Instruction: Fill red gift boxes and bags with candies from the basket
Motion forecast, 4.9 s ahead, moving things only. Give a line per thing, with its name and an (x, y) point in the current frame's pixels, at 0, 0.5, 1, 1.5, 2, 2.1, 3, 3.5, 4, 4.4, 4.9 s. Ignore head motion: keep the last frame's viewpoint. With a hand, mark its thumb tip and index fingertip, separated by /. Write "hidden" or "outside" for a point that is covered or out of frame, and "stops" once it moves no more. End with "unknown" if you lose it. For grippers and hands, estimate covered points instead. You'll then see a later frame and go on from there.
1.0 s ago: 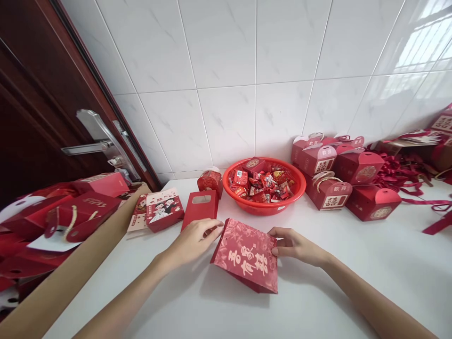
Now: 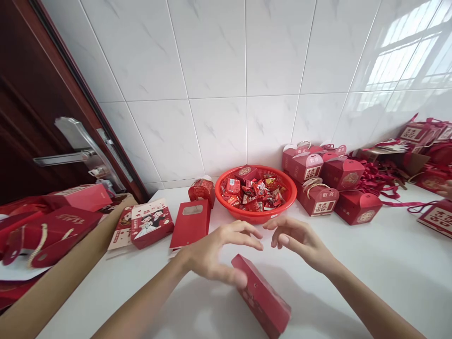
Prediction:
red floral gift bag with gold characters: (261, 296) (262, 289) (245, 262) (242, 242) (249, 243) stops
bunch of cream and red candy packets: hidden hidden hidden hidden hidden (261, 188) (264, 176) (261, 188) (269, 181) (278, 173) (281, 174)
left hand: (252, 288)/(266, 255) (259, 287)/(264, 265) (244, 224)/(244, 222) (242, 216)/(244, 221) (239, 199)/(244, 202) (236, 191)/(240, 195) (259, 182)/(255, 179) (249, 182)/(252, 185) (266, 213)/(265, 209) (251, 197)/(256, 198) (270, 196)/(271, 196)
right hand: (278, 236)/(268, 232) (282, 310)/(268, 258) (260, 221)/(267, 237) (265, 191)/(265, 197) (271, 194)/(266, 193) (267, 189)/(266, 187) (267, 174)/(268, 174) (266, 177)/(263, 176) (266, 178)/(273, 175) (275, 175)/(284, 175) (279, 174)/(282, 172)

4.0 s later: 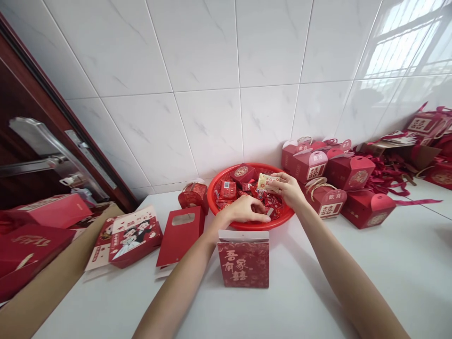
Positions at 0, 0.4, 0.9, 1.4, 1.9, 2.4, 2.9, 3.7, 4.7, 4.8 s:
bunch of cream and red candy packets: (268, 184) (278, 175) (282, 176) (281, 175) (281, 175) (271, 180) (275, 179) (284, 175) stops
left hand: (267, 221)/(265, 216) (248, 202)/(254, 202) (270, 200)/(271, 200) (273, 207)/(276, 208) (259, 182)/(261, 181) (256, 180)/(256, 174) (265, 180)/(267, 178) (274, 218)/(272, 208) (275, 218)/(272, 215) (275, 217)/(273, 213)
right hand: (265, 181)/(272, 177) (275, 176)/(285, 176) (279, 176)/(282, 173) (278, 174)/(281, 172) (278, 171)/(279, 169) (273, 174)/(269, 172) (274, 173)/(272, 171) (282, 169)/(282, 167) (280, 171)/(281, 171) (280, 171)/(281, 171)

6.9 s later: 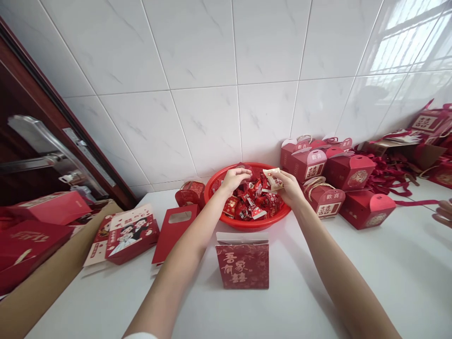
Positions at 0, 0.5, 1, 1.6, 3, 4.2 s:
bunch of cream and red candy packets: (273, 180) (280, 178) (296, 201) (303, 212) (298, 213) (285, 210)
left hand: (254, 176)/(252, 174) (231, 218)/(238, 210) (229, 239)/(237, 224) (211, 242)/(223, 242) stops
right hand: (270, 172)/(269, 174) (278, 170)/(279, 172) (295, 193)/(296, 198) (303, 203)/(300, 204) (298, 203)/(297, 209) (286, 199)/(287, 209)

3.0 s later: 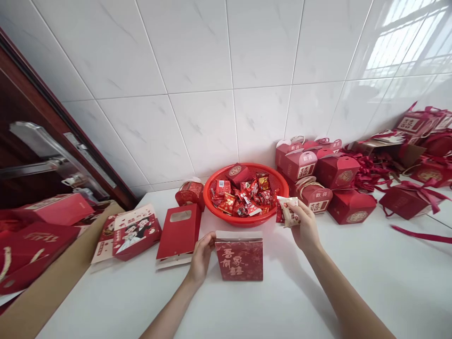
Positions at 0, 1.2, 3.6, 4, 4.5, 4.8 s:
bunch of cream and red candy packets: (287, 211) (277, 208) hidden hidden hidden hidden
left hand: (211, 234)/(223, 236) (212, 236)/(223, 238) (210, 244)/(220, 243) (207, 241)/(218, 239) (212, 220)/(216, 224) (210, 243)/(223, 249)
right hand: (288, 202)/(287, 207) (277, 198)/(279, 207) unknown

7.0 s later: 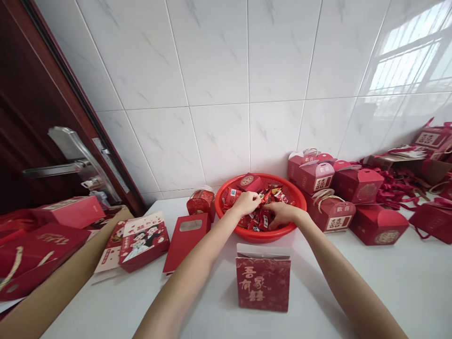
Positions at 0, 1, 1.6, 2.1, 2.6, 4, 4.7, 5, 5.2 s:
handful of red wrapped candies: (263, 198) (265, 197) (268, 189) (267, 193) (268, 188) (279, 186) stops
left hand: (258, 200)/(260, 205) (258, 200)/(264, 205) (264, 190)/(265, 195) (266, 198)/(267, 192) (263, 189)/(268, 184) (255, 231)/(255, 227) (268, 201)/(269, 199) (265, 203)/(261, 198) (259, 221)/(263, 222)
right hand: (271, 230)/(260, 211) (270, 225)/(263, 220) (268, 194)/(268, 193) (270, 186)/(273, 189) (273, 183)/(272, 184) (276, 188)/(280, 186) (276, 189)/(279, 189) stops

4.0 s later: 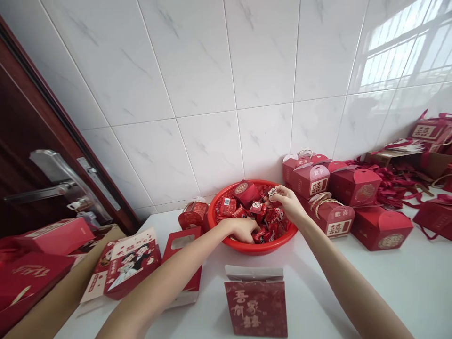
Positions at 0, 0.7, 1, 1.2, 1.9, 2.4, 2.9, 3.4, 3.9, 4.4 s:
left hand: (251, 245)/(251, 240) (262, 211)/(263, 208) (260, 213)/(256, 208) (255, 233)/(259, 233) (258, 246)/(259, 236) (261, 235)/(263, 231) (269, 212)/(265, 207) (256, 193)/(267, 205) (266, 204)/(262, 199) (250, 209)/(255, 212)

